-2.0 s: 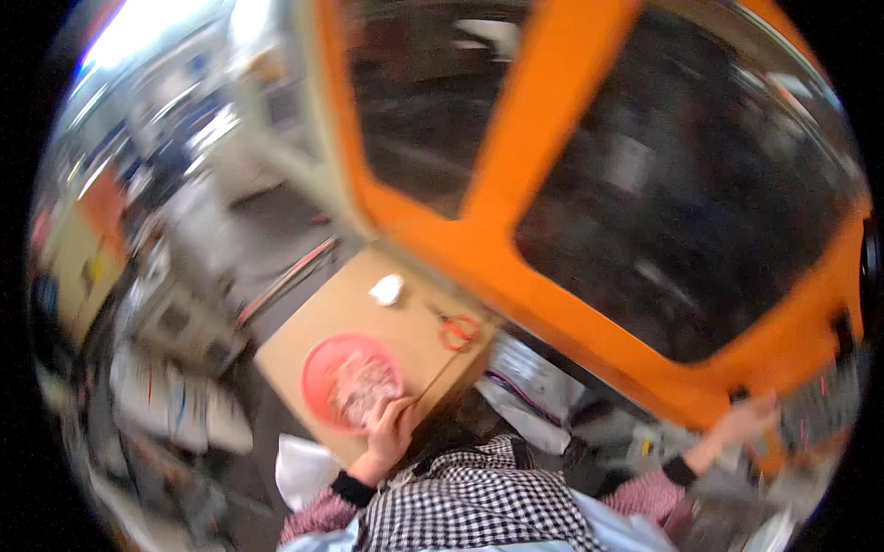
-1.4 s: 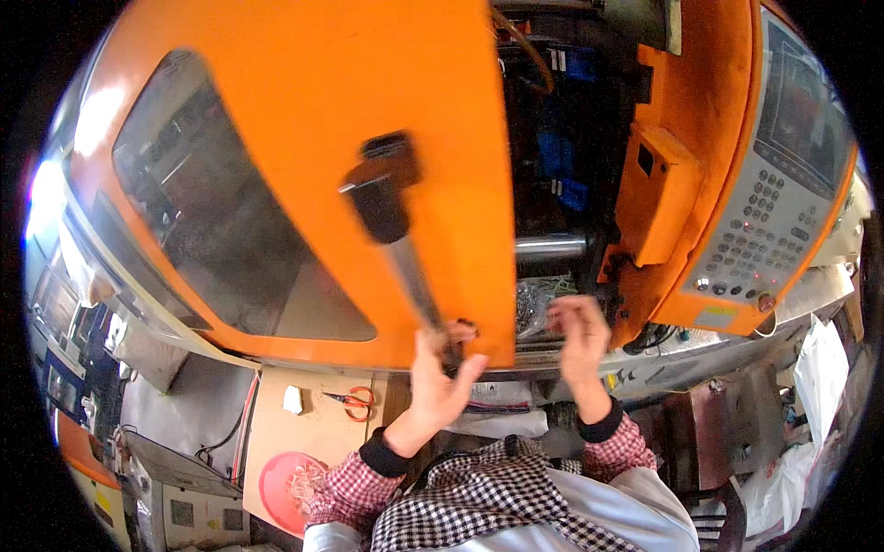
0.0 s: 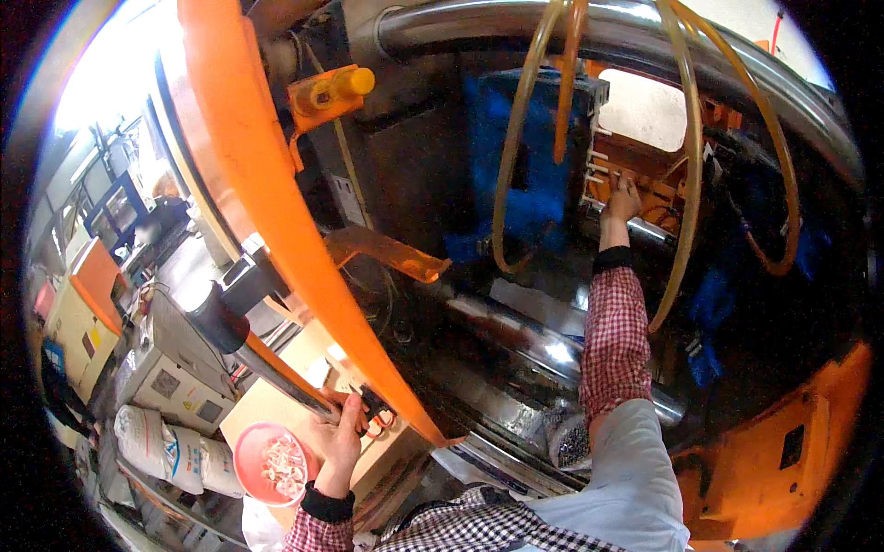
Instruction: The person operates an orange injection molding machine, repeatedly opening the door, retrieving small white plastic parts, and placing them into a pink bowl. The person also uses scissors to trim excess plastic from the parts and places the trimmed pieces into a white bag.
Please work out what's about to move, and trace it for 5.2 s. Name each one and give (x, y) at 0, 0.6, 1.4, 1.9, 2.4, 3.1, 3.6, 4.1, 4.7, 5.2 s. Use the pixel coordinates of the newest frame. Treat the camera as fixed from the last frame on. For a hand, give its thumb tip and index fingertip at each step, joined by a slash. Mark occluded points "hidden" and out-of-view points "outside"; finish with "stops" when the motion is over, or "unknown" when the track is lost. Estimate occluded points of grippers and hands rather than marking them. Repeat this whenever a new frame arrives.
orange sliding machine door: (269, 235) (358, 283) (345, 309) stops
white plastic runner with round parts: (598, 174) (671, 245) (343, 426) (348, 431) stops
left hand: (351, 391)/(349, 399) (425, 401)/(403, 381) (348, 525)/(348, 526) (381, 519)/(378, 517) (450, 508)/(447, 500) (548, 465)/(543, 465) (581, 414)/(593, 426) (581, 419)/(591, 424) (582, 430)/(591, 426) (570, 428)/(573, 430)
right hand: (623, 172)/(625, 173) (689, 244)/(690, 244) (365, 422)/(366, 416) (535, 472)/(536, 464) (610, 436)/(607, 427) (593, 438)/(593, 430) (593, 442)/(592, 432) (602, 434)/(600, 426) (606, 438)/(606, 431) (595, 437)/(596, 429)

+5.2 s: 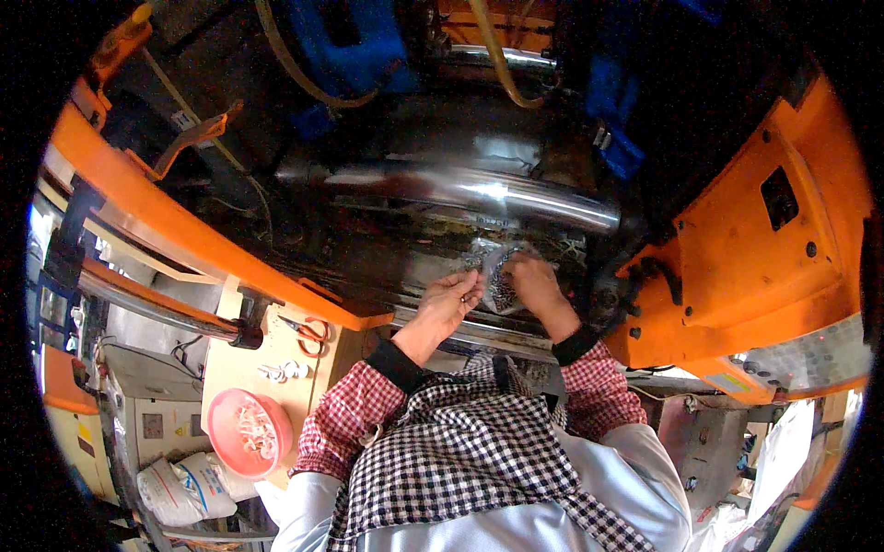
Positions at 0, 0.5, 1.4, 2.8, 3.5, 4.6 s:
left hand: (472, 275)/(478, 276) (480, 278)/(486, 282) (418, 250)/(430, 260) (385, 228)/(398, 235) (409, 261)/(425, 250) (387, 232)/(410, 245)
right hand: (511, 279)/(509, 271) (511, 274)/(510, 267) (459, 94)/(463, 94) (394, 175)/(398, 169) (448, 25)/(453, 26) (402, 227)/(405, 220)

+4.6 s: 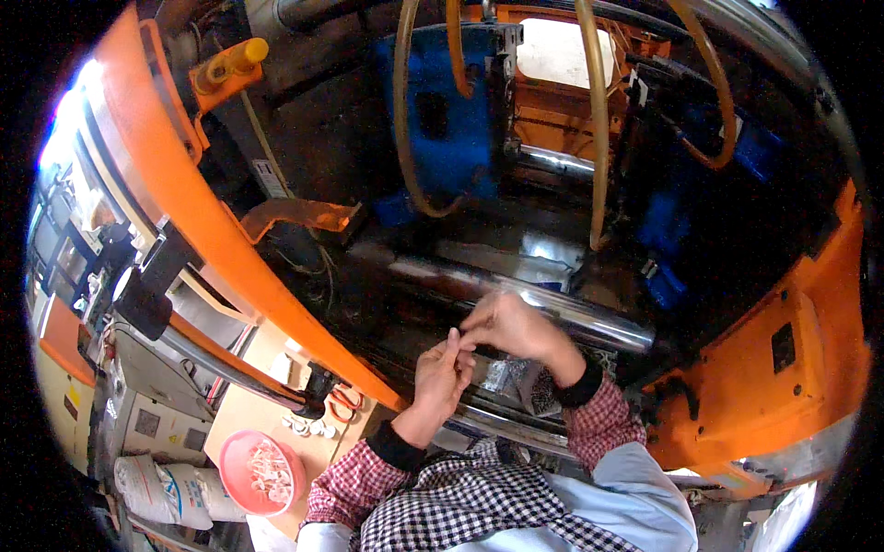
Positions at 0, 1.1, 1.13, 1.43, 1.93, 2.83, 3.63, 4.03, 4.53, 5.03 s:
orange sliding machine door: (186, 248) (186, 248) (186, 248) (186, 248) (186, 248) (186, 248) (182, 195) (273, 223) (236, 310) (268, 350)
left hand: (450, 333)/(468, 347) (456, 361)/(471, 361) (456, 360)/(471, 360) (448, 351)/(463, 364) (457, 330)/(483, 346) (440, 371)/(465, 385) (295, 377)/(285, 368) (376, 413)/(381, 414) (631, 513)/(648, 461) (601, 495)/(614, 460)
right hand: (466, 331)/(468, 324) (508, 106)/(510, 97) (509, 107)/(511, 98) (511, 118)/(514, 107) (474, 346)/(472, 338) (505, 71)/(506, 69) (500, 160)/(501, 143) (461, 463)/(466, 461) (434, 464)/(438, 460) (420, 464)/(420, 459)

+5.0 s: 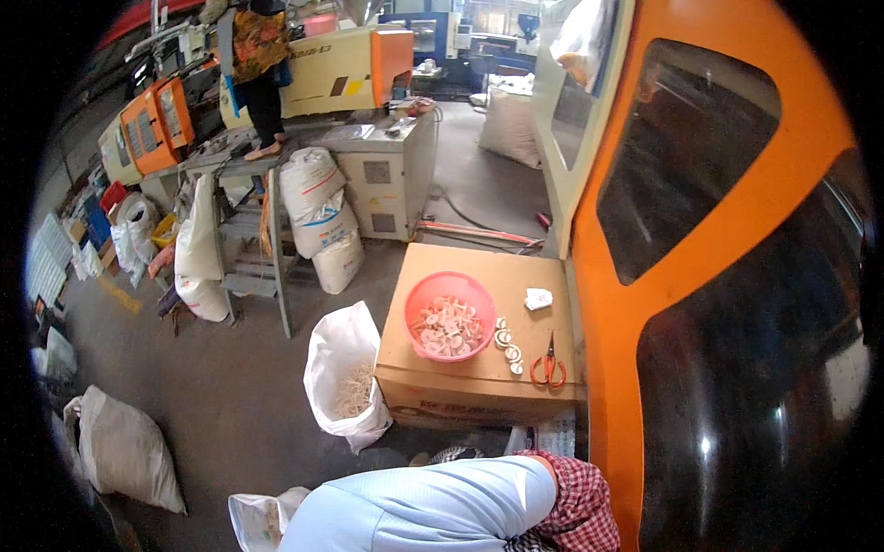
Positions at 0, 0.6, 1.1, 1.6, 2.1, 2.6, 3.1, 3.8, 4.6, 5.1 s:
white plastic runner with round parts: (508, 346) (508, 346) (525, 334) (458, 324) (426, 320) (441, 316) (435, 309) (445, 322) (430, 309) (429, 308)
left hand: outside (513, 434)/(517, 432) (423, 409)/(427, 414) (449, 326)/(457, 328) (422, 327)/(428, 330) (434, 322)/(436, 318) (427, 324)/(430, 319) (431, 327)/(435, 320) (429, 313)/(439, 317) (431, 317)/(435, 324)
right hand: (527, 463)/(530, 461) (530, 415)/(539, 407) (537, 326)/(537, 328) (486, 326)/(490, 317) (450, 352)/(451, 341) (463, 326)/(463, 334) (447, 324)/(442, 318) (462, 313)/(453, 299) (460, 325)/(454, 318) (458, 318)/(458, 307)

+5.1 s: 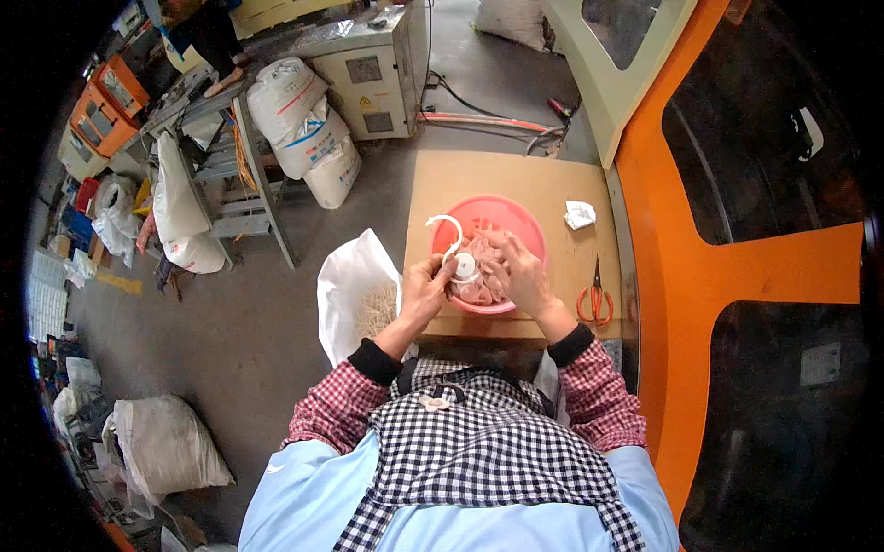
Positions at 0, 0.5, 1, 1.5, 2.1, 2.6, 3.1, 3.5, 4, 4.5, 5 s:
orange sliding machine door: (753, 310) (753, 310) (753, 310) (753, 310) (753, 310) (753, 310) (753, 310) (753, 310) (831, 411) (817, 264) (824, 226)
white plastic runner with round parts: (453, 248) (478, 286) (456, 300) (364, 340) hidden hidden hidden hidden hidden hidden hidden
left hand: (457, 262)/(463, 268) (461, 293)/(465, 280) (446, 311)/(452, 309) (370, 358)/(368, 359) (392, 311)/(389, 307) (550, 340)/(551, 335) (583, 415)/(582, 407) (574, 383)/(576, 377) (668, 486)/(701, 471) (709, 395)/(717, 378) (717, 360)/(733, 329)
right hand: (493, 259)/(492, 244) (488, 294)/(481, 299) (475, 309)/(467, 309) (501, 260)/(503, 236) (501, 267)/(503, 251) (690, 418)/(684, 423) (708, 486)/(710, 488) (698, 545)/(705, 551) (677, 515)/(701, 521) (675, 491)/(680, 487) (667, 464)/(673, 457)

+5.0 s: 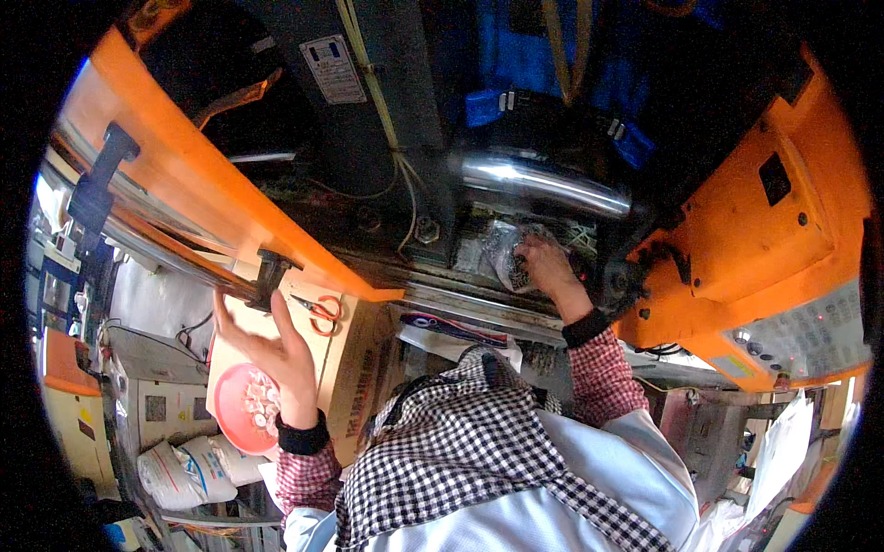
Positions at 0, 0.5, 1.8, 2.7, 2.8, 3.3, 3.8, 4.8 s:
left hand: (274, 297)/(233, 291) (489, 250)/(503, 259) (488, 259)/(493, 260) (427, 277)/(434, 280) (419, 280)/(426, 285) (400, 297)/(402, 302) (395, 301)/(397, 311) (392, 323)/(399, 331)
right hand: (529, 259)/(522, 251) (520, 254)/(518, 248) (502, 265)/(503, 255) (483, 232)/(488, 230) (497, 205)/(501, 206) (493, 163)/(491, 162) (505, 48)/(500, 48) outside/(489, 2)

